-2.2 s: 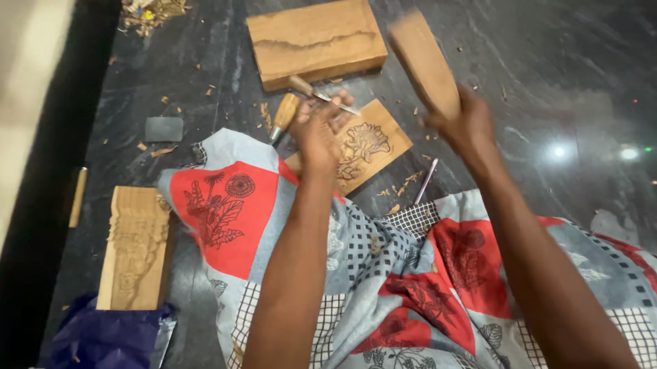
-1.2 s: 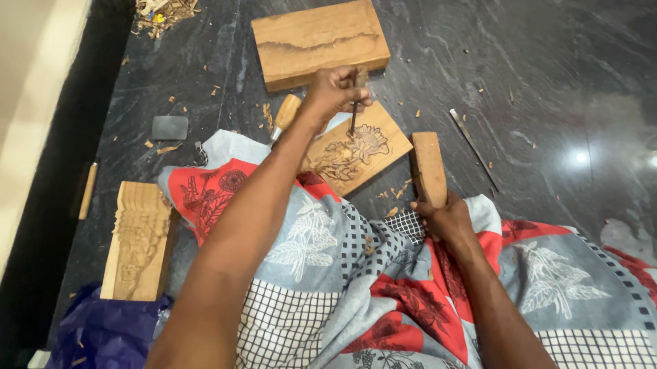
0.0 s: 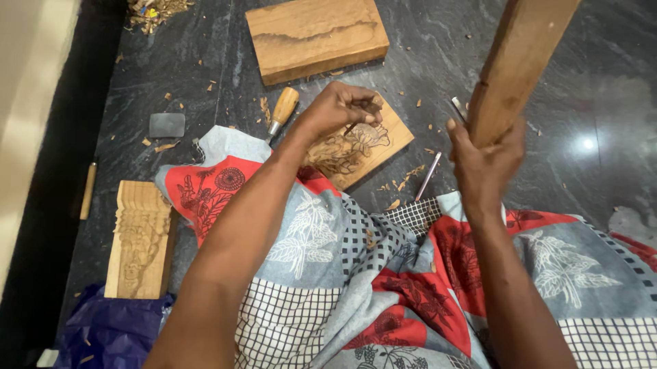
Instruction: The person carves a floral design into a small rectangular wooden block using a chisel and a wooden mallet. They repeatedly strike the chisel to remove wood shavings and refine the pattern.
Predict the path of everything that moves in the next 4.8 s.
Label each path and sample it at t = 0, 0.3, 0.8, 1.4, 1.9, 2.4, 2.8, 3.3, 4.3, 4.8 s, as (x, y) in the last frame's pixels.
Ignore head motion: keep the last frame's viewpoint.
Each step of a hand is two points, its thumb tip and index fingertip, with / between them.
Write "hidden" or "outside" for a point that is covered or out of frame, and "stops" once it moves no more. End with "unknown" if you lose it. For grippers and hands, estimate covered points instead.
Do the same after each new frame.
wooden block mallet: (513, 72) (444, 90) (459, 111) (491, 75) (414, 109) (452, 116) (457, 112) (424, 113) (450, 111) (453, 111)
thin chisel with dark wooden handle: (364, 113) (353, 106) (361, 106) (370, 110) (368, 111) (350, 99) (356, 103) (369, 115) (345, 105) (348, 110)
left hand: (368, 117)/(378, 95) (361, 106)/(367, 90) (374, 106)/(376, 100) (375, 119)/(382, 100) (368, 122)/(374, 111) (351, 106)/(358, 96) (359, 111)/(364, 104) (373, 123)/(377, 113) (343, 113)/(353, 107) (345, 118)/(357, 114)
right hand: (452, 129)/(488, 111) (428, 144)/(458, 126) (435, 159)/(462, 147) (445, 136)/(482, 120) (417, 158)/(443, 136) (432, 162)/(462, 144) (434, 160)/(463, 145) (428, 162)/(454, 135) (431, 159)/(470, 136) (431, 154)/(473, 139)

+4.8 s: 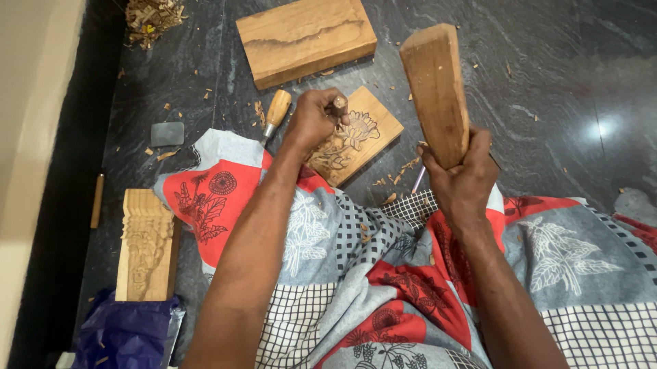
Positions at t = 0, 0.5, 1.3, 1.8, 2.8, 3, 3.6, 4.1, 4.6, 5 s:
wooden block mallet: (438, 100) (386, 121) (422, 154) stops
thin chisel with dark wooden handle: (338, 109) (341, 121) (308, 84) (317, 85) (320, 94) (313, 93) (324, 100) stops
left hand: (335, 117)/(346, 113) (337, 120)/(345, 119) (315, 84)/(306, 70) (320, 86)/(318, 77) (327, 94)/(316, 74) (318, 91)/(309, 82) (330, 104)/(325, 91) (341, 102)/(328, 90) (339, 100)/(333, 100) (338, 97)/(334, 97)
right hand: (420, 146)/(461, 127) (391, 158)/(419, 129) (415, 165)/(415, 176) stops

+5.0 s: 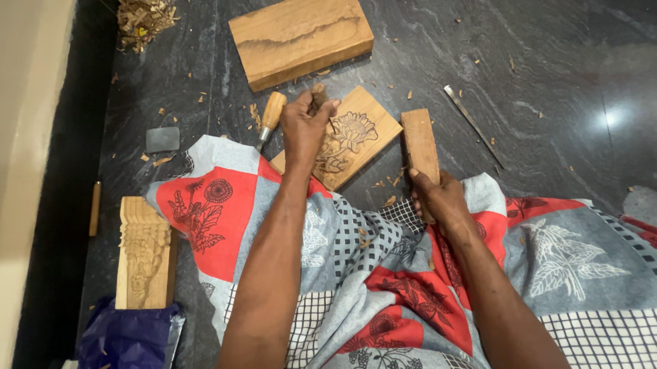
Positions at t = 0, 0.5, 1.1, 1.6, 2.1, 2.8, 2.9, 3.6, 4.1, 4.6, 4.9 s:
wooden block mallet: (421, 158) (407, 58) (433, 110) (438, 107) (445, 102) (467, 93) (465, 92) (400, 88) (480, 116) (446, 146) (446, 147)
thin chisel with dark wooden handle: (320, 104) (339, 106) (312, 109) (335, 95) (337, 94) (342, 94) (342, 95) (356, 100) (364, 42) (320, 98) (329, 95)
left hand: (335, 102)/(332, 103) (354, 113)/(343, 100) (299, 107)/(301, 108) (344, 97)/(335, 89) (347, 98)/(335, 93) (349, 102)/(339, 97) (351, 103)/(342, 94) (360, 108)/(354, 98) (362, 51)/(348, 55) (325, 99)/(324, 93) (335, 99)/(329, 96)
right hand: (412, 171)/(416, 178) (402, 111)/(437, 86) (422, 157)/(449, 146) (425, 156)/(454, 147) (429, 150)/(458, 137) (444, 144)/(472, 138) (443, 143)/(473, 134) (427, 140)/(441, 112) (459, 163)/(475, 155) (427, 172)/(433, 174) (429, 171)/(434, 174)

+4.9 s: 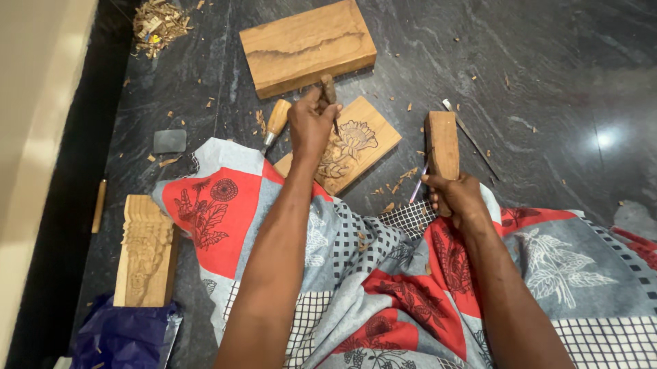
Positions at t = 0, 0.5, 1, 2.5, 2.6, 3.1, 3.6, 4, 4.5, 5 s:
wooden block mallet: (443, 156) (471, 120) (401, 81) (430, 153) (429, 153) (424, 153) stops
thin chisel with dark wooden handle: (332, 101) (341, 99) (352, 104) (303, 85) (303, 83) (304, 80) (302, 88) stops
left hand: (337, 105)/(332, 102) (350, 109)/(340, 101) (351, 109)/(353, 102) (305, 78)/(305, 74) (304, 75)/(306, 74) (303, 78)/(303, 71) (303, 84)/(299, 75) (302, 84)/(300, 80) (298, 81)/(299, 79) (300, 77)/(298, 76)
right hand: (426, 179)/(431, 181) (444, 158)/(457, 152) (409, 134)/(434, 112) (413, 185)/(420, 183) (412, 186)/(420, 181) (410, 185)/(420, 182) (409, 187)/(422, 183) (411, 188)/(427, 183) (409, 190)/(439, 180) (412, 190)/(442, 179)

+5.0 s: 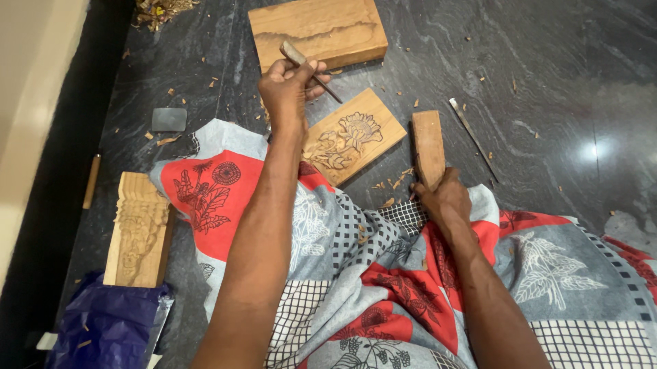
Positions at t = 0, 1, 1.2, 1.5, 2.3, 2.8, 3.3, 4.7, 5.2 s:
wooden block mallet: (429, 154) (431, 154) (432, 152) (432, 152) (432, 151) (432, 153) (432, 153) (369, 82) (383, 94)
thin chisel with dark wooden handle: (310, 72) (324, 112) (332, 113) (345, 110) (331, 114) (334, 113) (334, 113) (352, 113) (358, 120)
left hand: (312, 62)/(311, 61) (332, 111)/(326, 105) (338, 112)/(333, 106) (356, 120)/(352, 117) (344, 125)/(344, 123) (347, 127)/(348, 124) (347, 127)/(350, 123) (349, 128)/(358, 125) (358, 133)/(359, 130)
right hand: (415, 186)/(445, 177) (417, 186)/(446, 177) (418, 187)/(449, 178) (418, 187)/(447, 178) (418, 187)/(448, 177) (417, 187)/(447, 176) (418, 187)/(448, 176) (410, 98)/(410, 62) (421, 117)/(421, 78)

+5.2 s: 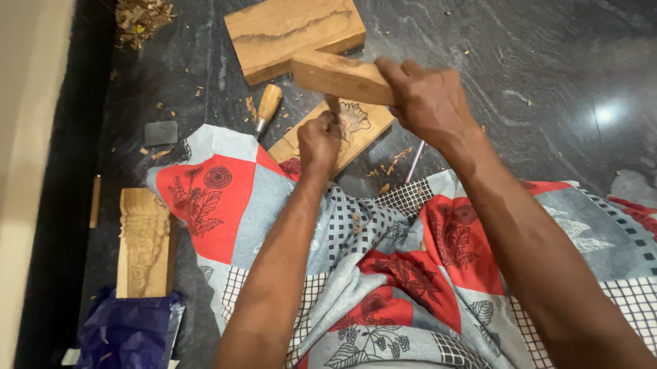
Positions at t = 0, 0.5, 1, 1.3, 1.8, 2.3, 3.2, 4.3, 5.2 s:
wooden block mallet: (349, 80) (418, 76) (393, 57) (334, 73) (350, 49) (355, 31) (425, 110) (423, 135) (425, 132)
thin chisel with dark wooden handle: (335, 111) (314, 111) (322, 109) (326, 111) (312, 115) (318, 112) (288, 102) (347, 98) (339, 106)
left hand: (336, 124)/(338, 121) (327, 123)/(329, 121) (332, 122)/(336, 120) (330, 121)/(333, 119) (323, 122)/(326, 118) (327, 121)/(331, 119) (307, 114)/(300, 102) (350, 106)/(350, 100) (344, 113)/(344, 110)
right hand: (391, 98)/(383, 59) (429, 128)/(453, 84) (411, 110)/(432, 62) (378, 75)/(365, 41) (388, 85)/(386, 38) (389, 78)/(393, 6) (415, 153)/(433, 133) (410, 167)/(419, 162) (415, 164)/(431, 153)

